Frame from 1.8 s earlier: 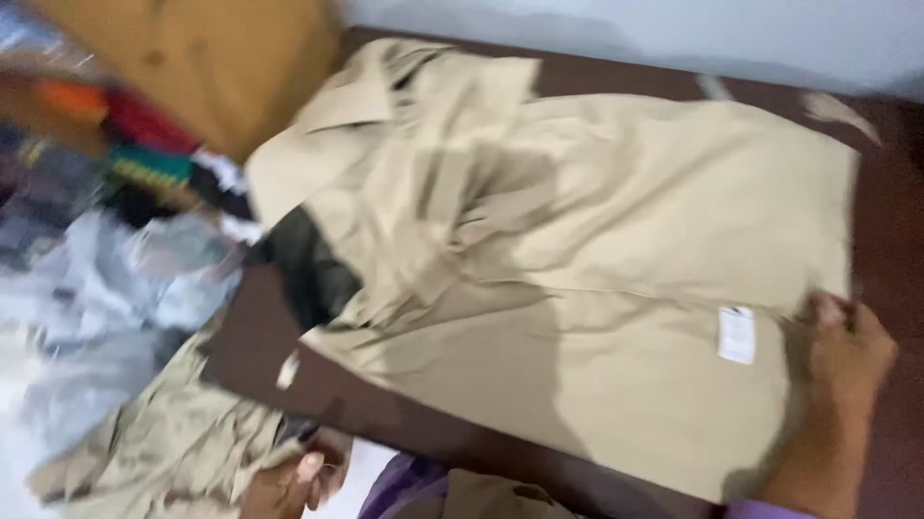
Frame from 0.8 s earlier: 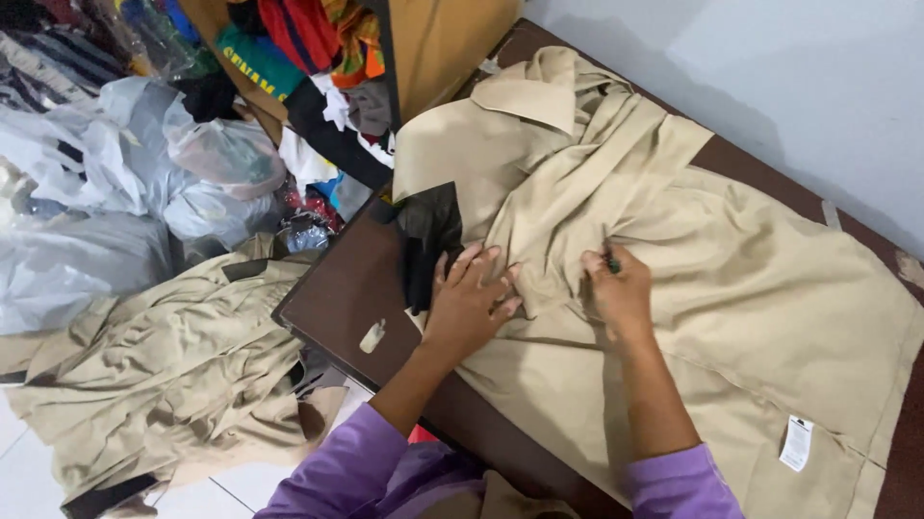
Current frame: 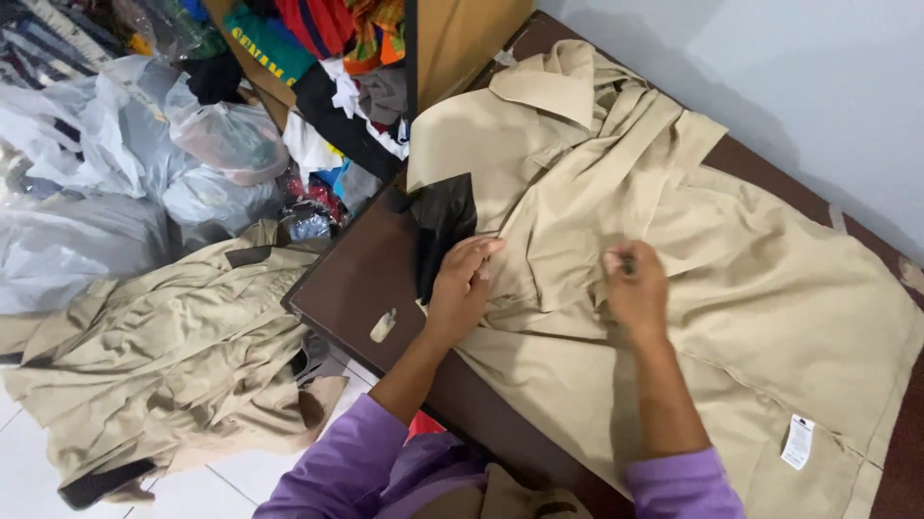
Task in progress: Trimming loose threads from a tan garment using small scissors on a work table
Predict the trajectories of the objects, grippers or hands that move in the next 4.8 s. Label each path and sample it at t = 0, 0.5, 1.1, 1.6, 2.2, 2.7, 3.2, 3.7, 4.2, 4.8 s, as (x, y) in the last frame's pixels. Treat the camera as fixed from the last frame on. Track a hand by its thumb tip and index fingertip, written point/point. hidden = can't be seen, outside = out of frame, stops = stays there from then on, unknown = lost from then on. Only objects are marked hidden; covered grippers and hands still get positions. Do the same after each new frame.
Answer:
tan shirt with black mesh panel: (635, 274) (668, 292) (627, 285) (737, 330) (681, 331) (682, 325) (669, 332) (655, 331) (682, 331) (671, 331)
small black thread snips: (627, 261) (719, 294) (732, 298) (786, 427) outside outside (660, 464) (676, 403) (690, 389) (675, 406)
left hand: (483, 269)/(503, 241) (530, 253)/(541, 235) (634, 113)/(631, 112) (729, 404)/(756, 394) (624, 360)/(654, 343) (618, 353)/(644, 324) (611, 374)/(634, 343) (613, 353)/(623, 329) (636, 377)/(658, 355) (629, 364)/(644, 344)
right hand: (609, 256)/(615, 249) (699, 285)/(676, 291) (722, 280)/(699, 279) outside outside outside (641, 465)/(660, 429) (643, 388)/(656, 372) (659, 374)/(651, 372) (651, 388)/(645, 384)

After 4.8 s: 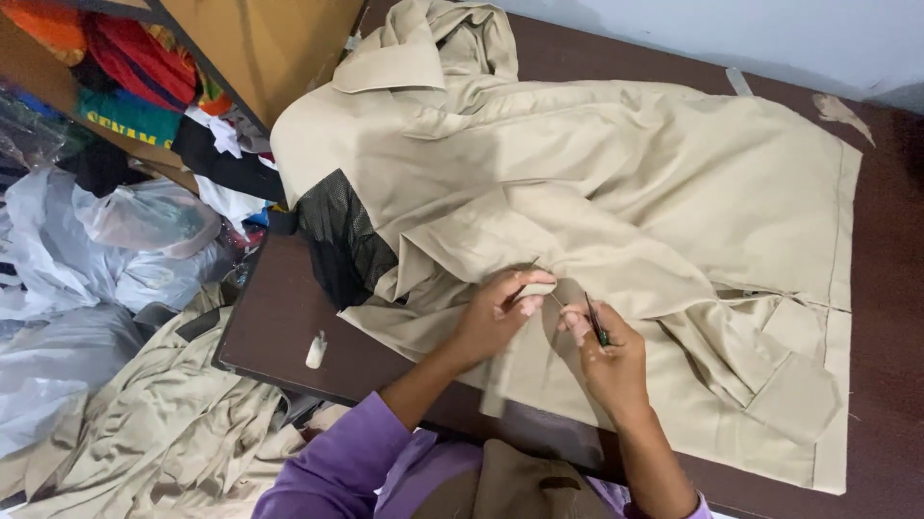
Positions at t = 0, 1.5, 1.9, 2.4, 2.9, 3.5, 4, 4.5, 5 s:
tan shirt with black mesh panel: (570, 252) (576, 244) (590, 246) (593, 241) (585, 248) (585, 247) (570, 241) (599, 242) (571, 249)
small black thread snips: (596, 323) hidden (611, 356) hidden hidden hidden hidden (726, 420) (710, 398)
left hand: (542, 298)/(550, 274) (582, 256)/(590, 230) (585, 259)/(588, 237) (567, 309)/(566, 322) (548, 281)/(546, 275) (549, 284)/(551, 280) (560, 293)/(538, 280) (572, 177)/(603, 153) (565, 264)/(582, 230)
right hand: (570, 314)/(563, 312) outside (577, 359)/(577, 355) (649, 478)/(648, 501) (539, 452)/(508, 454) (528, 436)/(500, 421) (722, 425)/(732, 407) (713, 402)/(688, 397) (693, 382)/(681, 393)

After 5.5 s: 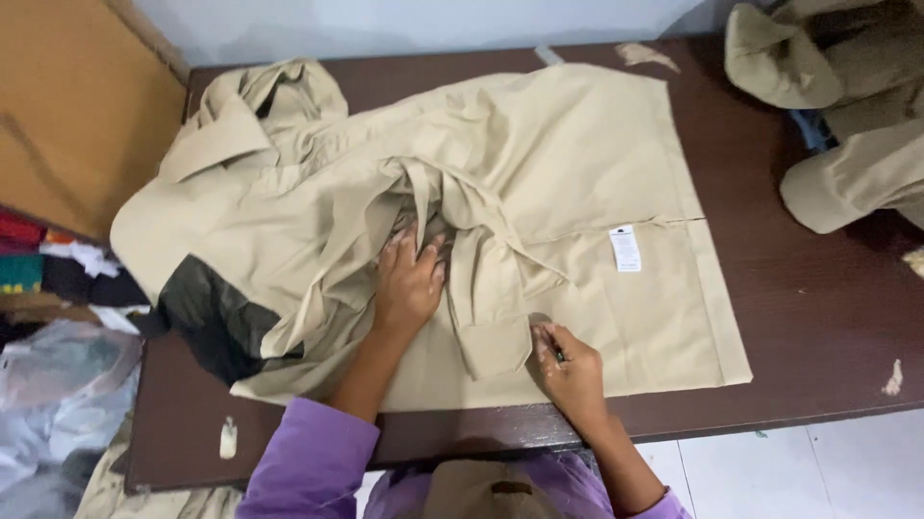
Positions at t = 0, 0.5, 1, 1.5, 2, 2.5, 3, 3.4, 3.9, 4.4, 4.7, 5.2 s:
small black thread snips: (554, 349) (551, 349) (508, 347) (583, 305) (529, 301) (529, 266) (542, 289) (547, 284) (540, 258) (550, 260) stops
left hand: (439, 266)/(441, 239) (436, 265)/(440, 237) (439, 267)/(440, 237) (483, 360)/(488, 354) (473, 313)/(471, 292) (487, 247)/(471, 229) (493, 239)/(482, 229) (495, 230)/(490, 223) (510, 241)/(512, 235) (508, 241)/(509, 234) (509, 242)/(513, 240) (512, 239)/(509, 228)
right hand: (539, 341)/(538, 334) (544, 351)/(536, 330) (491, 352)/(505, 310) (543, 303)/(554, 296) (495, 295)/(513, 313) (514, 258)/(515, 263) (529, 267)/(541, 287) (532, 269)/(531, 273) (516, 252)/(541, 229) (539, 261)/(542, 244) (541, 258)/(541, 241) (540, 243)/(541, 240)

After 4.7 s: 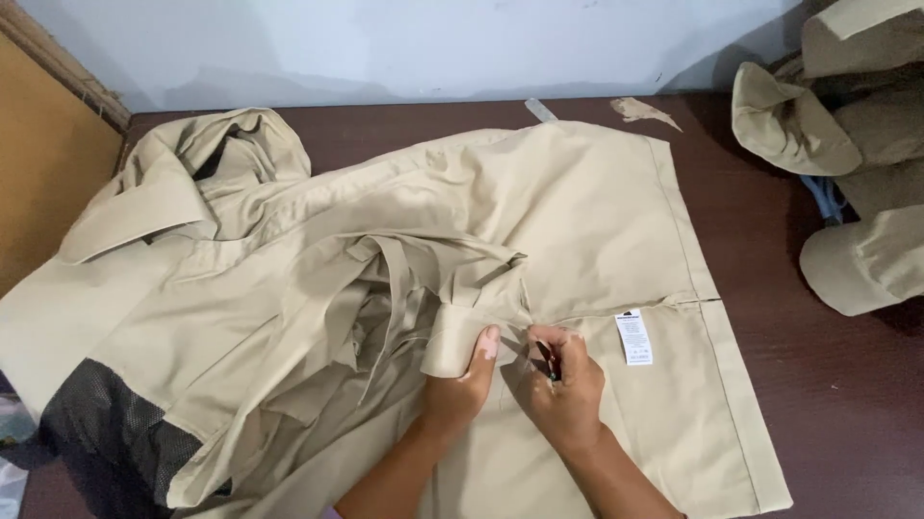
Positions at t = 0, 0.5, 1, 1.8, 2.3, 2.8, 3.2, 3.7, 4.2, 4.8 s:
small black thread snips: (549, 360) (551, 359) (551, 361) (535, 365) (536, 370) (535, 383) (561, 315) (532, 326) stops
left hand: (494, 337)/(500, 332) (499, 336)/(494, 319) (497, 333)/(480, 307) (488, 319)/(470, 301) (486, 317)/(473, 301) (487, 316)/(471, 297) (486, 312)/(472, 298) (486, 315)/(485, 306) (497, 321)/(494, 309) (495, 322)/(488, 303)
right hand: (534, 358)/(534, 341) (532, 341)/(534, 339) (538, 341)/(530, 343) (523, 363)/(519, 364) (522, 368)/(519, 357) (540, 400)/(513, 375) (555, 327)/(564, 304) (529, 339)/(534, 316) stops

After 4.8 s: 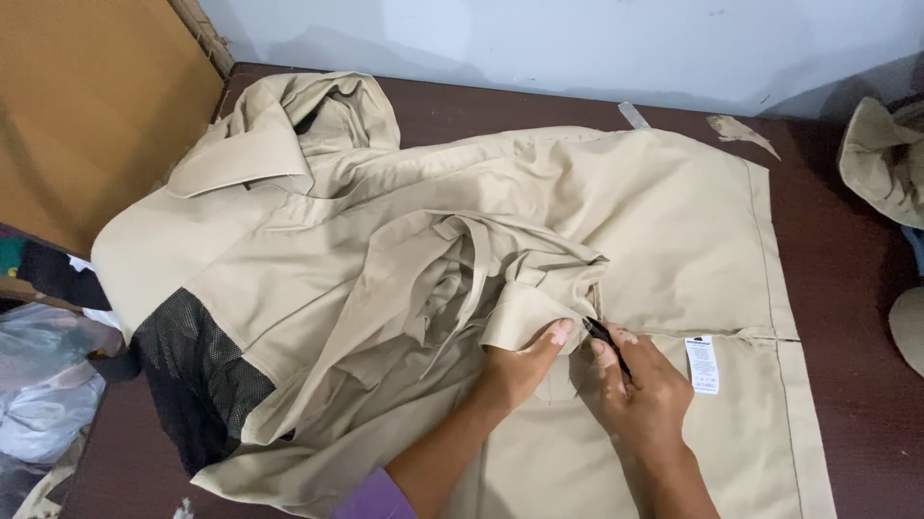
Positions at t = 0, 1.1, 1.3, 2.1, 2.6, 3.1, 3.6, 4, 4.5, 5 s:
small black thread snips: (602, 337) (627, 350) (610, 355) (608, 352) (602, 341) (618, 332) (614, 349) (672, 342) (682, 348) (627, 374)
left hand: (569, 323)/(561, 303) (559, 325)/(566, 315) (560, 329)/(572, 323) (567, 333)/(579, 340) (567, 323)/(565, 314) (569, 320)/(561, 306) (572, 334)/(584, 333) (573, 346)/(573, 331) (535, 313)/(543, 329) (560, 323)/(577, 298)
right hand: (609, 341)/(606, 328) (608, 350)/(610, 334) (592, 353)/(598, 339) (594, 357)/(596, 351) (595, 343)/(603, 335) (605, 342)/(608, 340) (599, 353)/(599, 345) (628, 328)/(637, 340) (640, 329)/(651, 331) (601, 350)/(601, 322)

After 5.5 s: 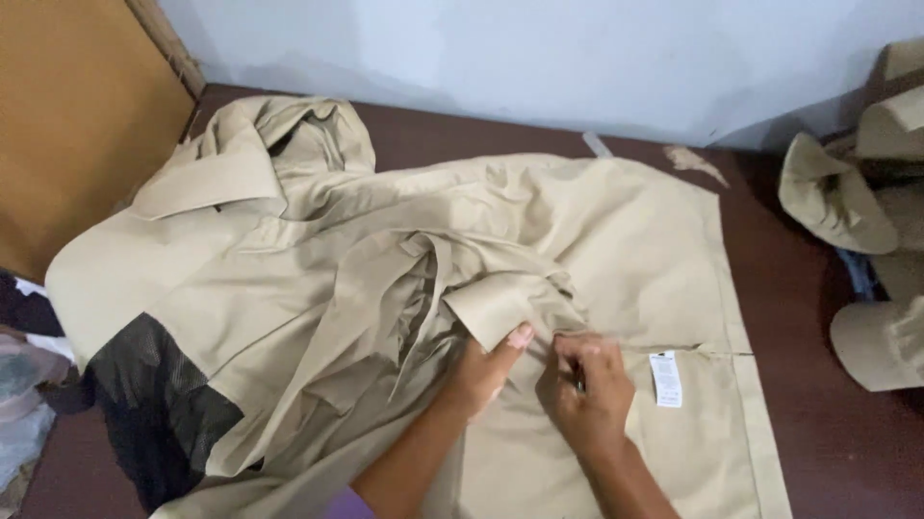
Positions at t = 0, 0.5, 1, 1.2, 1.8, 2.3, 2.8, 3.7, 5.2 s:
tan shirt with black mesh panel: (426, 339) (425, 336) (429, 333) (427, 336) (430, 335) (434, 342) (438, 336) (450, 340) (479, 370)
small black thread snips: (576, 375) (551, 397) (560, 355) (556, 355) (631, 356) (568, 389) (613, 396) hidden (666, 465)
left hand: (525, 328)/(527, 314) (513, 314)/(514, 304) (515, 317)/(524, 301) (514, 317)/(522, 306) (482, 300)/(507, 295) (516, 319)/(522, 295) (512, 317)/(518, 305) (525, 333)/(487, 355) (535, 405)/(511, 447)
right hand: (564, 343)/(557, 349) (528, 405)/(526, 379) (557, 356)/(561, 356) (549, 362)/(563, 352) (596, 345)/(600, 355) (533, 402)/(533, 423) (579, 393)/(569, 393) outside (618, 436)/(594, 436)

